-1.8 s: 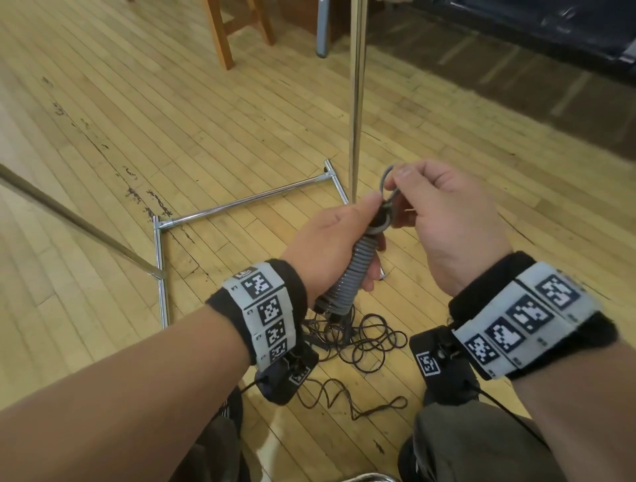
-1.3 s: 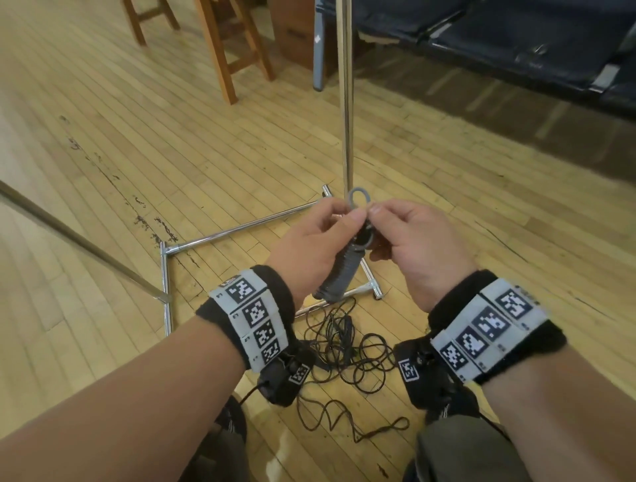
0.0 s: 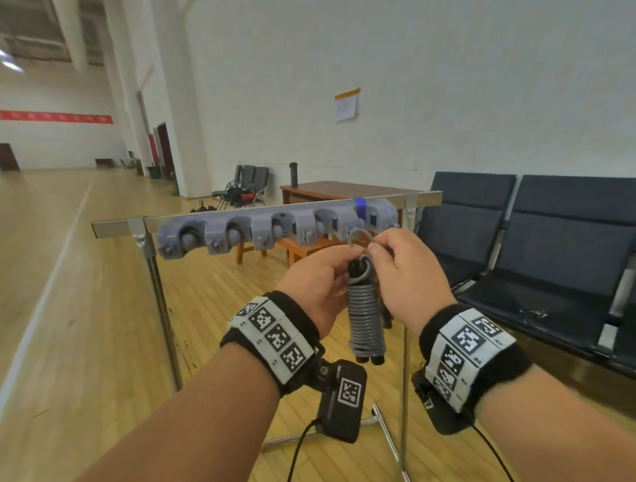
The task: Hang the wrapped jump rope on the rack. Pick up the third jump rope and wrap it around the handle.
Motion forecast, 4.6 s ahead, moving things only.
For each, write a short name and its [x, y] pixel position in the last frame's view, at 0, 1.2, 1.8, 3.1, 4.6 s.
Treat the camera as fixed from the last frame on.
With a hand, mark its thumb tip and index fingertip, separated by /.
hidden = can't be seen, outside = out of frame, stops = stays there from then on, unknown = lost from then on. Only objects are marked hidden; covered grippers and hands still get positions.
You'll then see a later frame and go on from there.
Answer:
gray wrapped jump rope: [365, 308] [350, 285] hidden hidden hidden
left hand: [360, 253]/[363, 255] [339, 255]/[339, 262] outside outside [389, 455]/outside
right hand: [372, 241]/[368, 250] [366, 254]/[360, 262] outside outside outside

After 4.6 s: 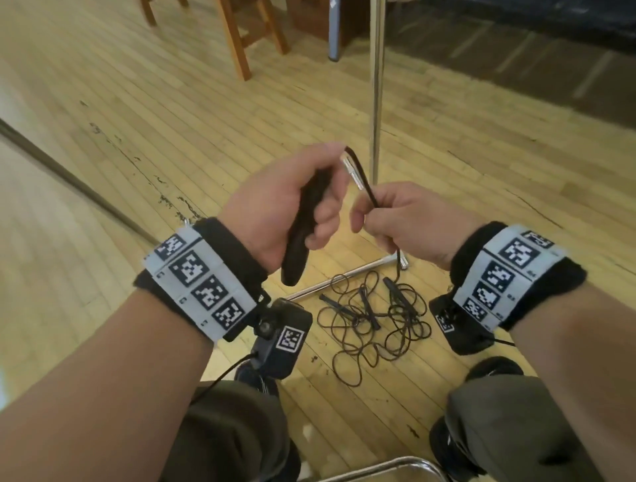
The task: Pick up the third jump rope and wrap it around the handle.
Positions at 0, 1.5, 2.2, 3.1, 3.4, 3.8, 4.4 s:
black jump rope with thick handles: [316, 204] [339, 177] [327, 191] [357, 215] [290, 195] [361, 222] [318, 192]
left hand: [337, 149]/[339, 192] [314, 173]/[325, 164] [310, 168]/[312, 185] [362, 214]/[353, 225] [260, 171]/[261, 185] [371, 224]/[374, 234] [271, 171]/[276, 192]
right hand: [371, 223]/[357, 231] [352, 217]/[370, 238] [346, 221]/[364, 242] [371, 230]/[381, 245] [429, 238]/[439, 256] [365, 234]/[377, 252] [442, 239]/[455, 256]

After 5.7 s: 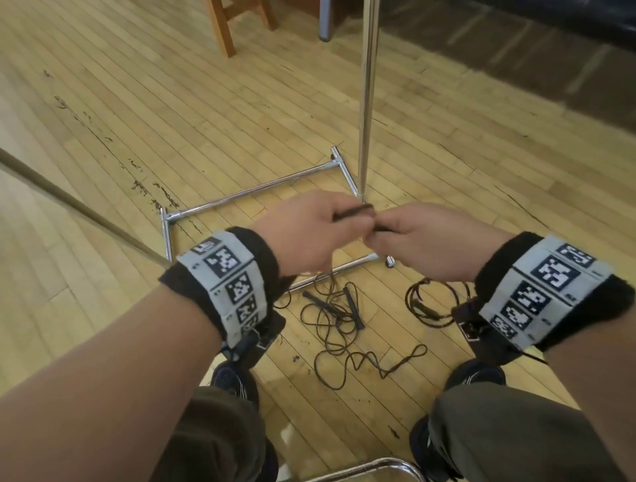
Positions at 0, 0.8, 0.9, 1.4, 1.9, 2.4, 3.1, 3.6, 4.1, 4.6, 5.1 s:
black jump rope with thick handles: [358, 214] [324, 248] [355, 227] [305, 192] [357, 227] [339, 214] [363, 244] [328, 205] [335, 193] [319, 185] [338, 202]
left hand: [368, 213]/[369, 230] [305, 167]/[314, 176] [366, 203]/[371, 218] [266, 137]/[269, 159] [382, 228]/[385, 224] [328, 186]/[316, 207] [366, 247]/[366, 234] [333, 185]/[333, 201] [322, 168]/[322, 177] [319, 195]/[314, 189] [339, 227]/[336, 203]
right hand: [364, 234]/[378, 255] [395, 234]/[407, 254] [370, 235]/[384, 256] [430, 239]/[445, 258] [362, 244]/[378, 265] [390, 249]/[393, 258] [370, 259]/[360, 248] [397, 245]/[395, 256] [398, 216]/[388, 230] [424, 158]/[405, 168] [418, 173]/[415, 185]

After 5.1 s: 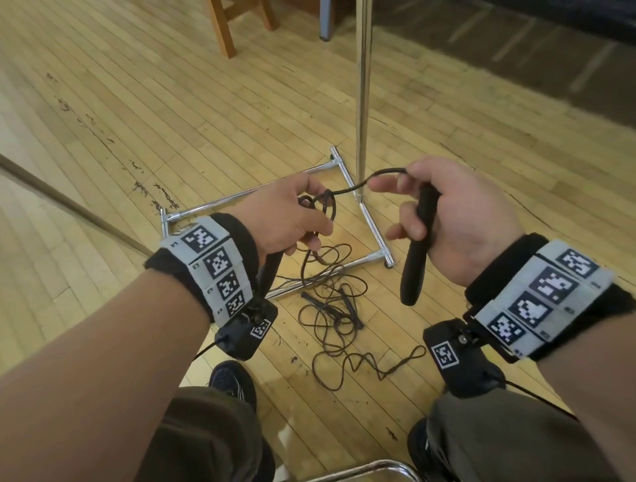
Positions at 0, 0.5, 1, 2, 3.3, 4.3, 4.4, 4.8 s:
black jump rope with thick handles: [328, 204] [350, 208] [332, 187] [332, 213] [324, 228] [344, 261] [350, 257] [350, 231]
left hand: [330, 229]/[327, 204] [353, 238]/[358, 208] [333, 177]/[330, 157] [325, 196]/[330, 198] [324, 224]/[331, 201] [348, 254]/[340, 249] [353, 256]/[361, 247] [323, 214]/[324, 214]
right hand: [407, 174]/[403, 187] [413, 179]/[431, 193] [409, 184]/[399, 201] [386, 196]/[373, 213] [381, 214]/[353, 205] [364, 250]/[346, 224] [360, 252]/[345, 236] [383, 227]/[382, 244]

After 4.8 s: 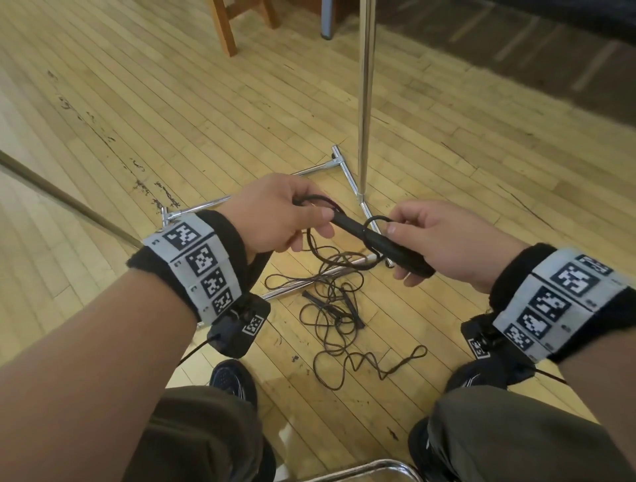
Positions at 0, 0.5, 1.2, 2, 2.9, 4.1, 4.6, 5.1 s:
black jump rope with thick handles: [353, 231] [306, 205] [314, 227] [352, 236] [333, 251] [321, 228] [345, 220] [330, 213]
left hand: [326, 213]/[327, 213] [287, 176]/[286, 178] [283, 168]/[296, 168] [345, 222]/[343, 229] [333, 230]/[354, 219] [326, 209]/[321, 214] [346, 227]/[333, 209] [338, 221]/[330, 223]
right hand: [387, 226]/[386, 243] [404, 260]/[398, 246] [354, 221]/[345, 240] [372, 192]/[357, 203] [369, 207]/[375, 230] [339, 208]/[338, 172] [356, 197]/[339, 207] [354, 188]/[342, 199]

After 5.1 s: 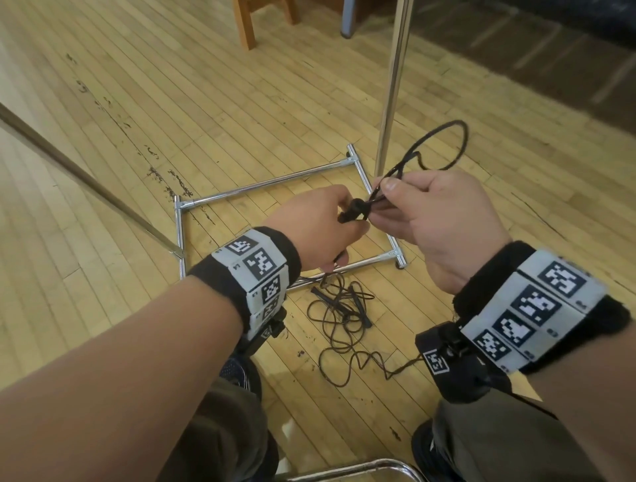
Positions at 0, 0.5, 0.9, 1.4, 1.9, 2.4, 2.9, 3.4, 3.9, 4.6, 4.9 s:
black jump rope with thick handles: [360, 207] [379, 217] [369, 254] [370, 272] [375, 274] [346, 211] [374, 262] [370, 216] [456, 182] [405, 243] [389, 264]
left hand: [366, 215]/[357, 218] [298, 205]/[298, 175] [381, 215]/[367, 186] [408, 240]/[405, 199] [409, 239]/[431, 212] [358, 181]/[384, 140] [376, 221]/[419, 173] [358, 164]/[388, 108] [447, 146]/[459, 98] [400, 285]/[385, 229] [372, 288]/[372, 250]
right hand: [387, 183]/[375, 193] [434, 207]/[416, 211] [408, 202]/[405, 206] [402, 195]/[394, 192] [444, 217]/[439, 185] [448, 244]/[446, 258] [415, 277]/[432, 150] [395, 202]/[376, 246] [490, 167]/[461, 207] [423, 203]/[434, 242] [385, 227]/[390, 250]

